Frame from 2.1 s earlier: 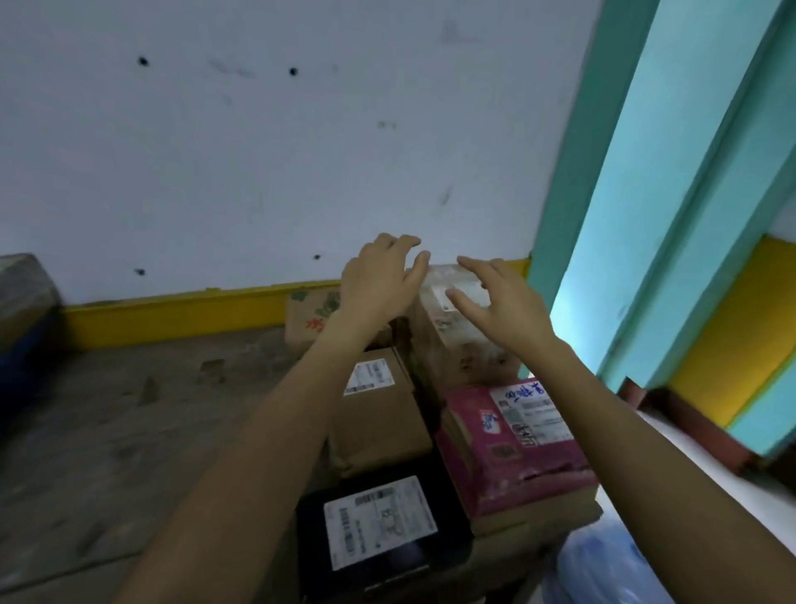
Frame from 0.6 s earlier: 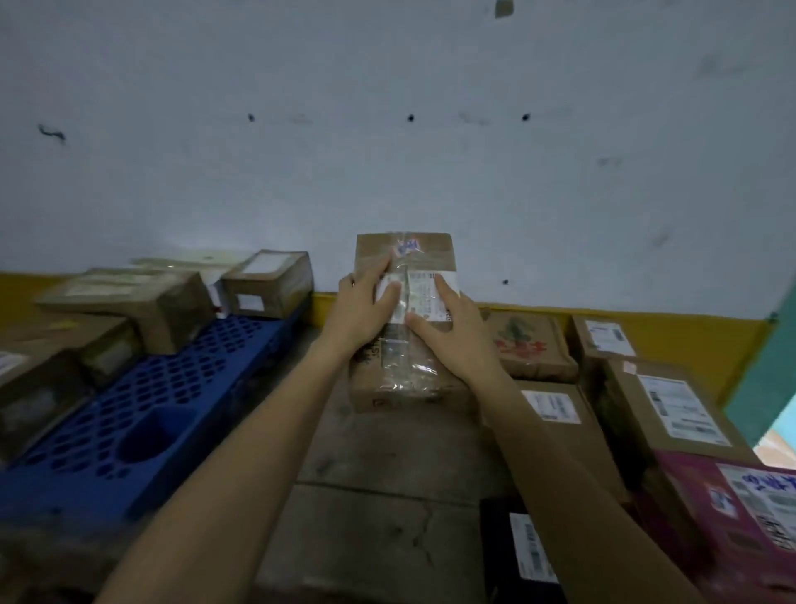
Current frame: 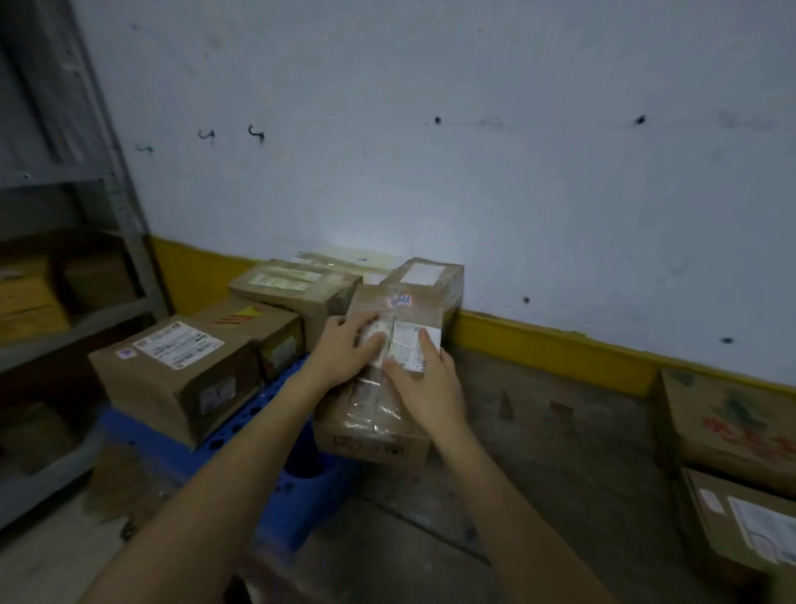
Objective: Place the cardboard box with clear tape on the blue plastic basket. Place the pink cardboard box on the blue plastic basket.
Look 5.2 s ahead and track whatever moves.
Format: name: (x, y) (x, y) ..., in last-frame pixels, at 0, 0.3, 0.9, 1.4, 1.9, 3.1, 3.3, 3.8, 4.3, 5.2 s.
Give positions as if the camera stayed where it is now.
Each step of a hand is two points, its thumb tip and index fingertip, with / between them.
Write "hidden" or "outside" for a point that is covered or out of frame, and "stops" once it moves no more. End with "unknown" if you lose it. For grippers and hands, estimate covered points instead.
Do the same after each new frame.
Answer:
cardboard box with clear tape: (386, 371) (360, 371) (369, 349) (374, 343) stops
left hand: (389, 332)/(378, 312) (362, 339)/(362, 324) (375, 317)/(381, 306) (379, 319)/(384, 309) (383, 296)/(390, 296) outside outside outside outside outside/(565, 537)
right hand: (388, 353)/(423, 322) (363, 348)/(396, 333) (370, 329)/(409, 320) (375, 324)/(412, 316) (383, 327)/(405, 310) outside outside outside outside outside

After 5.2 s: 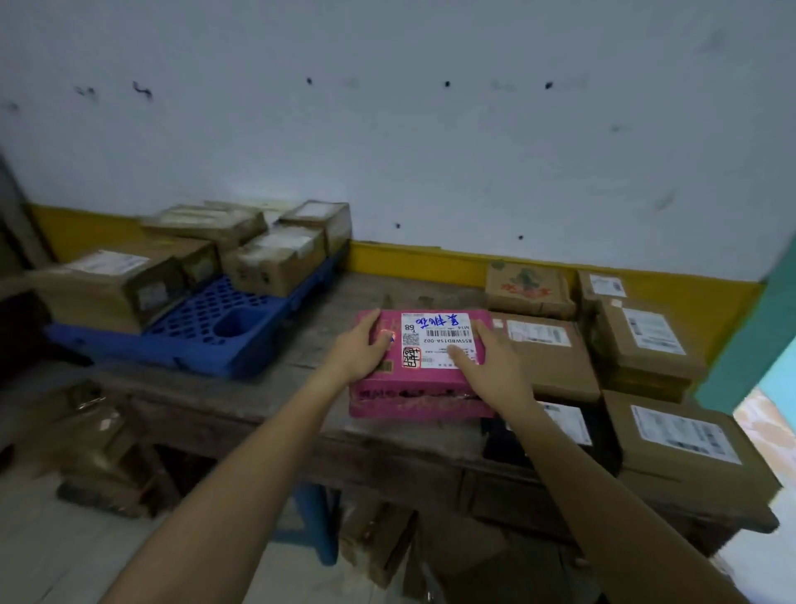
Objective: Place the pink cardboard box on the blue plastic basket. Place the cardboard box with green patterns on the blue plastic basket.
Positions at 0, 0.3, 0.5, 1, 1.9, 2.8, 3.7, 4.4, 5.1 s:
pink cardboard box: (420, 362) (300, 329) (257, 320) (232, 313) (223, 305) stops
left hand: (391, 328)/(377, 304) (267, 297)/(256, 278) (224, 288)/(217, 272) (203, 283)/(206, 273) (187, 268)/(196, 261) (290, 246)/(291, 246) (440, 259)/(438, 264) (501, 265)/(496, 257) (500, 279)/(492, 271)
right hand: (447, 342)/(474, 317) (321, 308)/(350, 287) (277, 298)/(306, 281) (239, 294)/(275, 282) (220, 287)/(258, 276) (300, 296)/(318, 278) (474, 286)/(485, 269) (541, 269)/(555, 264) (535, 291)/(556, 290)

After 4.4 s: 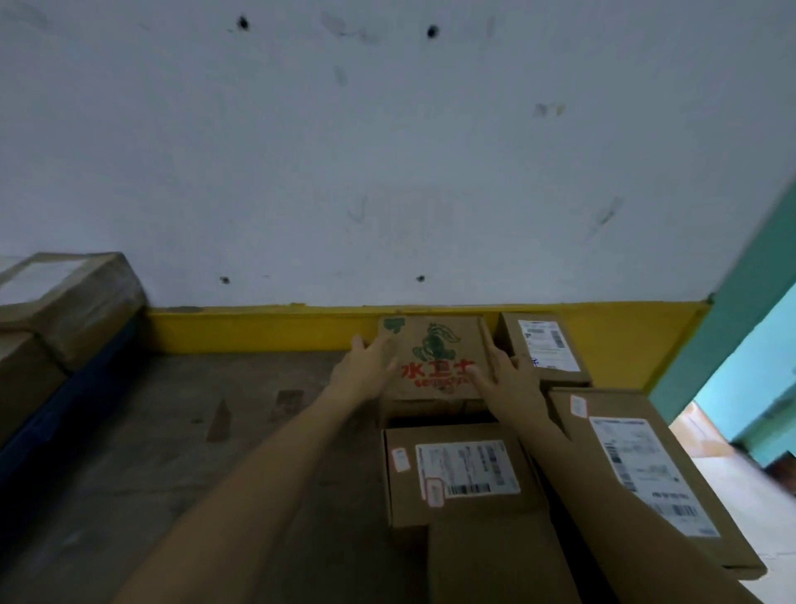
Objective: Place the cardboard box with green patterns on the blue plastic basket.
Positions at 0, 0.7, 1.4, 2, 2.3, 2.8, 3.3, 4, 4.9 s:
cardboard box with green and red print: (435, 361) (435, 365) (408, 338) (234, 325) (103, 260) outside outside outside outside
left hand: (399, 353)/(390, 331) (404, 351)/(391, 333) (364, 315)/(352, 294) (102, 313)/(103, 268) outside outside outside outside outside
right hand: (464, 361)/(482, 339) (456, 375)/(484, 358) (429, 347)/(463, 318) (194, 383)/(278, 328) (3, 323)/(118, 256) outside outside outside outside

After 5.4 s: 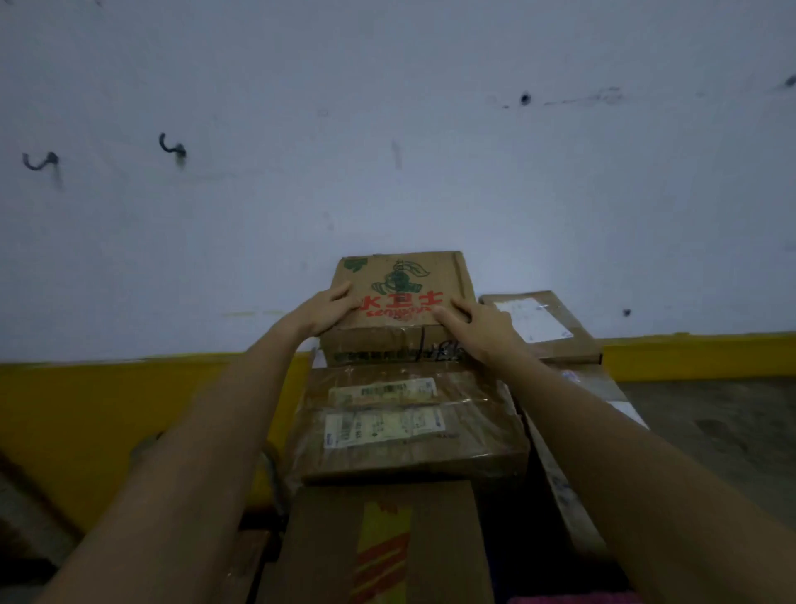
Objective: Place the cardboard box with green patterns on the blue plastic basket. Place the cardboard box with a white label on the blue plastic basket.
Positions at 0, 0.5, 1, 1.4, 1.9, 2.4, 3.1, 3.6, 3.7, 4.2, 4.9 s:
flat cardboard box with white label and red-edged stickers: outside outside outside outside outside outside outside outside outside outside (634, 447)
left hand: (363, 295)/(350, 282) (433, 283)/(416, 264) outside outside outside outside outside outside outside outside (533, 415)/(484, 395)
right hand: (435, 305)/(453, 295) (547, 355)/(545, 315) outside outside outside outside outside outside outside outside (679, 456)/(651, 370)

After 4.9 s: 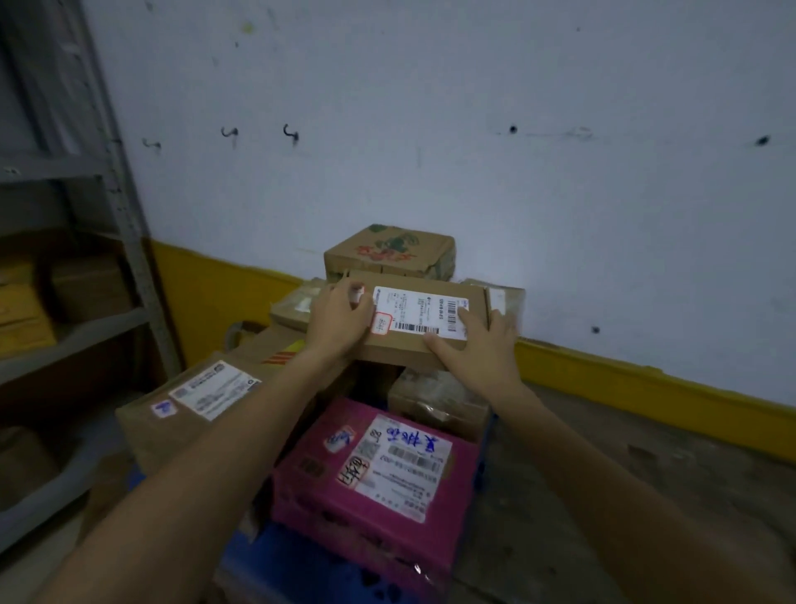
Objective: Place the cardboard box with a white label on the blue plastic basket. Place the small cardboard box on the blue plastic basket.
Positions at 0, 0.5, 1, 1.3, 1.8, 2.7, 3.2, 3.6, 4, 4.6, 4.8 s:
flat cardboard box with white label and red-edged stickers: (410, 319) (341, 283) (344, 299) (347, 296) (343, 294) (340, 307) stops
left hand: (369, 289)/(359, 281) (307, 255)/(310, 256) (319, 280)/(321, 277) (324, 278)/(326, 274) (324, 273)/(322, 261) (600, 396)/(574, 362) outside/(757, 449) outside outside outside outside
right hand: (429, 328)/(461, 298) (340, 291)/(383, 272) (341, 301)/(380, 288) (343, 298)/(382, 286) (353, 301)/(391, 280) (661, 512)/(690, 455) outside outside outside outside outside

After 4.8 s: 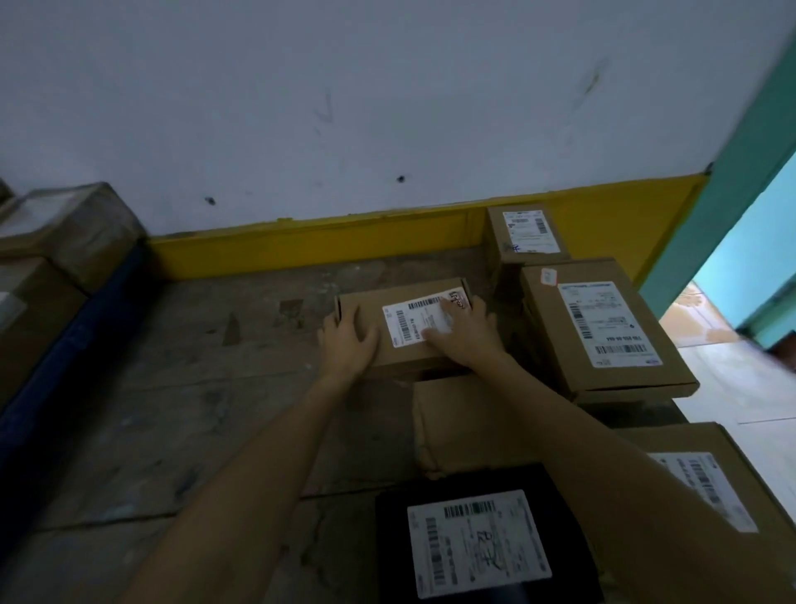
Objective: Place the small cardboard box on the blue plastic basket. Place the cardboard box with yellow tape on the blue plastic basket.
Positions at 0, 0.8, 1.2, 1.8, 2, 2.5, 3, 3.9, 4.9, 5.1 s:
small flat cardboard box with barcode label: (404, 326) (24, 390) outside outside outside outside outside outside hidden hidden
left hand: (372, 324)/(350, 302) outside outside outside outside outside outside outside (165, 377)/(181, 328) (275, 387)/(279, 342)
right hand: (424, 328)/(446, 295) (61, 404)/(134, 327) outside outside outside outside outside outside (169, 472)/(228, 398) (282, 476)/(334, 409)

